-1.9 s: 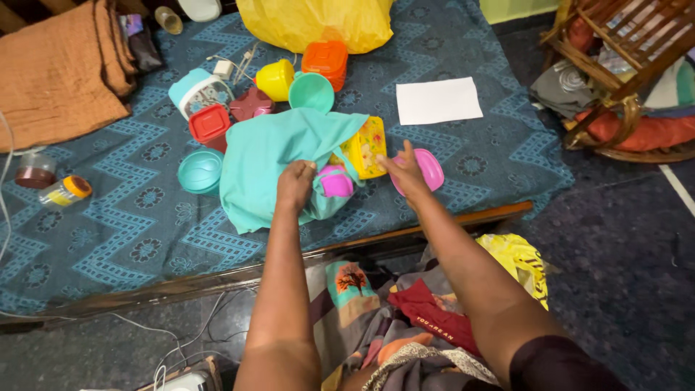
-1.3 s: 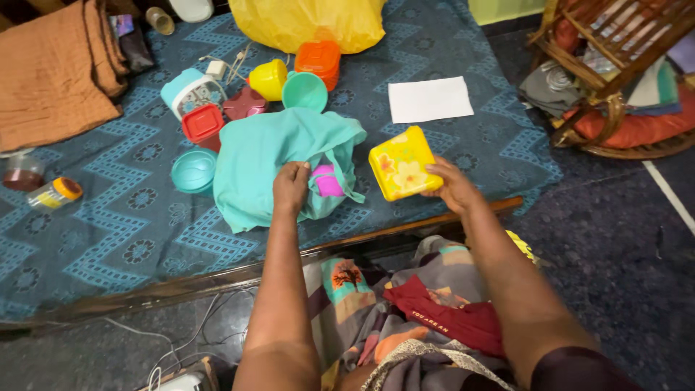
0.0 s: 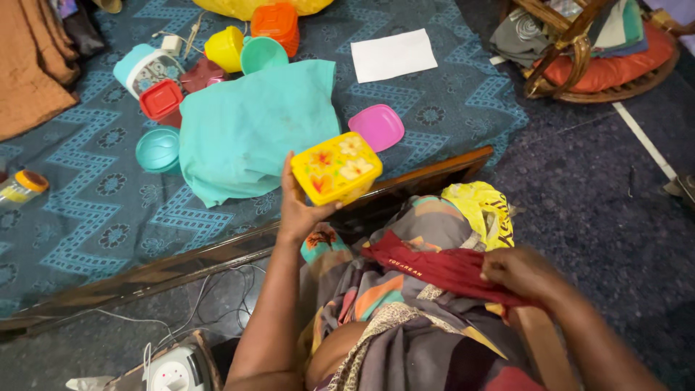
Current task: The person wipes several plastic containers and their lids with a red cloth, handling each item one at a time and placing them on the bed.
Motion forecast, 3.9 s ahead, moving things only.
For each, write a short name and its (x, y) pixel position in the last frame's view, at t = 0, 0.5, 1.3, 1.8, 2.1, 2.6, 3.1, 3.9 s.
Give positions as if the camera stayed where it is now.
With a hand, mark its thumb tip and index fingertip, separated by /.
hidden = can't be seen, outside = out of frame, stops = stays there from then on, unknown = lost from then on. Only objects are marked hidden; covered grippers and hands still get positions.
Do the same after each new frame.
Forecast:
yellow floral container: (343, 191) (388, 199) (378, 228) (379, 206) (339, 175) (344, 193) (337, 184) (402, 238)
yellow floral lid: (337, 166) (393, 191) (404, 242) (408, 246) (419, 233) (435, 117) (429, 121) (429, 121)
red cloth: (445, 268) (506, 266) (449, 276) (444, 276) (460, 281) (442, 185) (472, 180) (455, 231)
left hand: (342, 204)/(291, 152) (380, 231)/(346, 153) (380, 268)/(387, 201) (366, 246)/(360, 183) (339, 216)/(292, 145) (339, 238)/(307, 158) (335, 232)/(302, 158) (400, 274)/(412, 187)
right hand: (486, 276)/(491, 273) (534, 207)/(521, 182) (414, 270)/(417, 196) (428, 251)/(433, 237) (458, 242)/(456, 233) (433, 137)/(445, 127) (501, 131)/(495, 142) (413, 218)/(391, 214)

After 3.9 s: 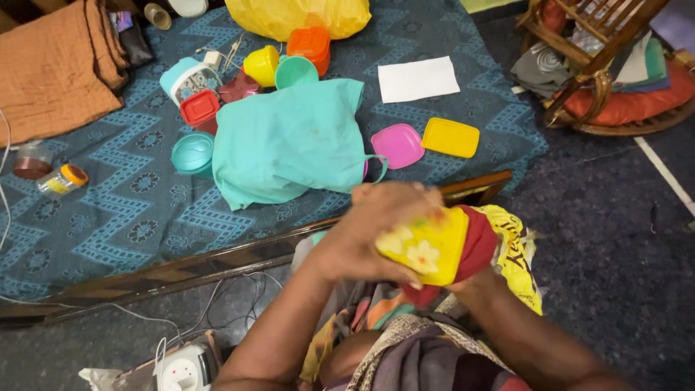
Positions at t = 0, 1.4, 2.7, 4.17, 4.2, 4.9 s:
yellow floral container: (424, 245) (362, 215) (389, 204) (386, 184) (390, 188) (407, 120)
red cloth: (474, 244) (453, 269) (394, 229) (454, 218) (461, 214) (445, 177)
left hand: (415, 286)/(432, 201) (337, 195)/(336, 176) (374, 210)/(385, 215) (388, 218)/(392, 207) (388, 219)/(393, 209) (403, 146)/(408, 135)
right hand: (429, 233)/(406, 228) (462, 232)/(443, 229) (393, 259)/(378, 237) (453, 198)/(453, 192) (457, 196)/(461, 189) (459, 165)/(459, 162)

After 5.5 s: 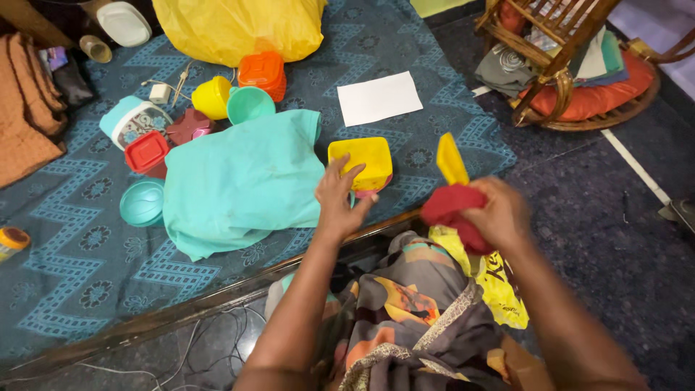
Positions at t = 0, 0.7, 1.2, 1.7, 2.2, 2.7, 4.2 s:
yellow floral container: (362, 163) (351, 183) (351, 183) (351, 183) (351, 183) (351, 183) (354, 172)
yellow floral lid: (452, 161) (341, 241) (357, 248) (362, 249) (341, 247) (305, 212) (357, 152)
red cloth: (454, 212) (422, 256) (375, 252) (377, 250) (367, 227) (341, 339) (358, 319)
left hand: (363, 197)/(361, 169) (286, 221)/(345, 176) (323, 234)/(367, 195) (345, 226)/(375, 196) (319, 217)/(351, 191) (270, 197)/(297, 178) (333, 234)/(343, 231)
right hand: (462, 207)/(466, 190) (441, 268)/(437, 214) (371, 271)/(356, 241) (365, 269)/(353, 234) (375, 260)/(356, 232) (348, 357)/(326, 343) (375, 188)/(355, 128)

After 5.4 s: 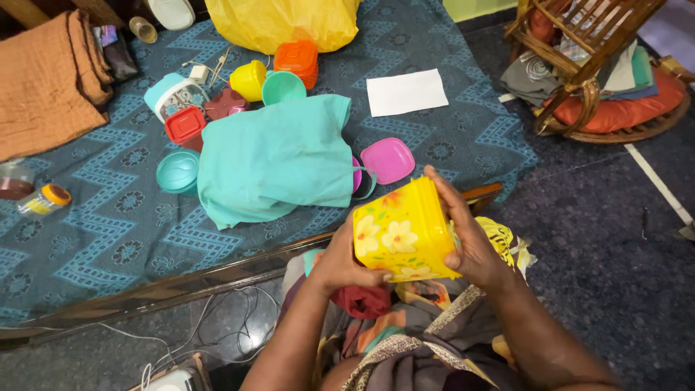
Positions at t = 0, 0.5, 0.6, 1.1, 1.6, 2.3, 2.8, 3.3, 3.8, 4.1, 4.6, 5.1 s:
yellow floral container: (396, 234) (398, 237) (398, 233) (361, 231) (377, 212) (394, 209) (393, 223) (469, 120) (465, 116) stops
yellow floral lid: (437, 226) (439, 230) (436, 223) (404, 228) (419, 218) (396, 243) (394, 255) (473, 103) (468, 96) stops
red cloth: (362, 299) (363, 306) (364, 303) (360, 294) (342, 281) (343, 282) (345, 292) (345, 281) (325, 237) (306, 234) (269, 261) (316, 278)
pink square lid: (388, 161) (388, 161) (388, 161) (388, 161) (388, 161) (388, 161) (388, 161) (388, 161) (388, 161) (388, 161) (384, 161) (355, 194)
turquoise cloth bag: (276, 157) (276, 157) (276, 157) (276, 157) (276, 157) (276, 157) (276, 157) (276, 157) (275, 153) (271, 153) (252, 155) (252, 155)
left hand: (386, 275)/(381, 210) (393, 277)/(385, 213) (392, 277)/(381, 214) (364, 270)/(378, 217) (357, 254)/(349, 195) (374, 266)/(362, 183) (376, 274)/(368, 204) (363, 240)/(347, 210) (290, 188)/(294, 198) (264, 193)/(277, 206) (243, 209)/(243, 226) (302, 199)/(339, 198)
right hand: (454, 256)/(435, 175) (453, 258)/(428, 196) (443, 251)/(421, 195) (430, 229)/(440, 178) (438, 233)/(432, 190) (414, 264)/(432, 180) (425, 267)/(419, 205) (495, 109)/(485, 108) (491, 106)/(507, 124) (453, 139)/(468, 130) (412, 176)/(412, 168) (405, 169)/(401, 165)

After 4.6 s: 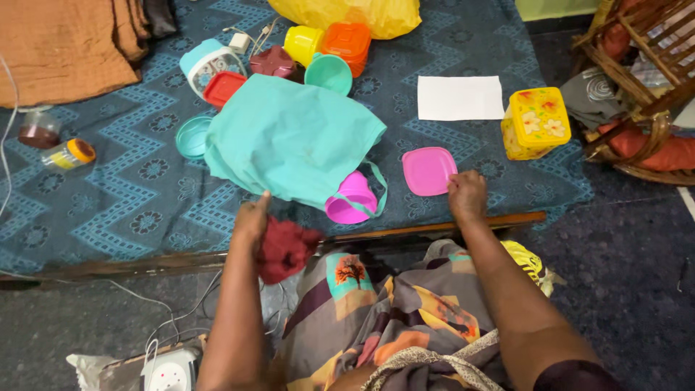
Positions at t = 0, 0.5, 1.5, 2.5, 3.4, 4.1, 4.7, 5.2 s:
red cloth: (286, 249) (342, 286) (366, 287) (418, 268) (388, 268) (389, 248) (395, 268) (431, 287)
pink square lid: (429, 171) (407, 205) (361, 238) (395, 271) (399, 253) (396, 270) (371, 246) (398, 240)
left hand: (266, 192)/(263, 207) (338, 202)/(375, 204) (315, 224)/(364, 200) (370, 257)/(411, 196) (371, 212)/(423, 206) (366, 216)/(427, 207) (339, 206)/(383, 183) (342, 219)/(376, 200)
right hand: (448, 183)/(450, 175) (451, 182)/(448, 178) (393, 278)/(388, 270) (424, 254)/(424, 234) (402, 280)/(391, 266) (397, 279)/(378, 255) (398, 283)/(402, 264) (438, 250)/(431, 235)

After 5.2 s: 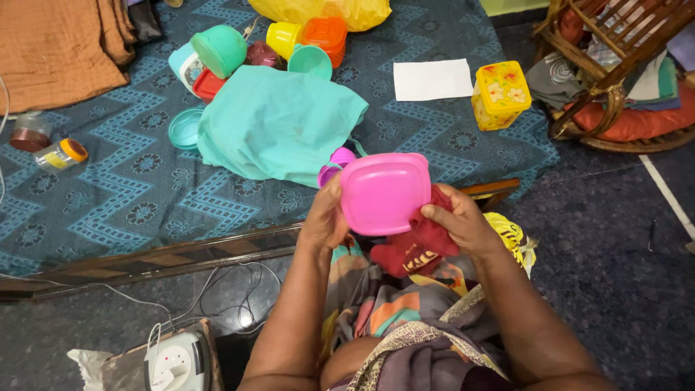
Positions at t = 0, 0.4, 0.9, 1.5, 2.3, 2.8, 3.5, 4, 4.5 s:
red cloth: (418, 242) (426, 217) (403, 210) (396, 222) (395, 255) (399, 253) (396, 251) (407, 243) (423, 228)
pink square lid: (384, 193) (370, 185) (381, 203) (394, 189) (413, 147) (396, 138) stops
magenta round bowl: (337, 165) (337, 165) (337, 165) (337, 165) (337, 165) (337, 165) (340, 178) (338, 147) (414, 171)
left hand: (333, 181)/(363, 167) (341, 179)/(369, 165) (356, 186)/(393, 171) (366, 191)/(406, 187) (410, 169)/(431, 146) (404, 175)/(390, 127) (325, 170)/(324, 154) (319, 152)/(304, 123) (348, 152)/(382, 146)
right hand: (422, 207)/(415, 196) (425, 200)/(432, 184) (386, 185)/(390, 167) (385, 204)/(391, 194) (406, 224)/(399, 223) (405, 226)/(398, 227) (404, 222)/(398, 223) (424, 206)/(417, 204) (427, 178)/(430, 155)

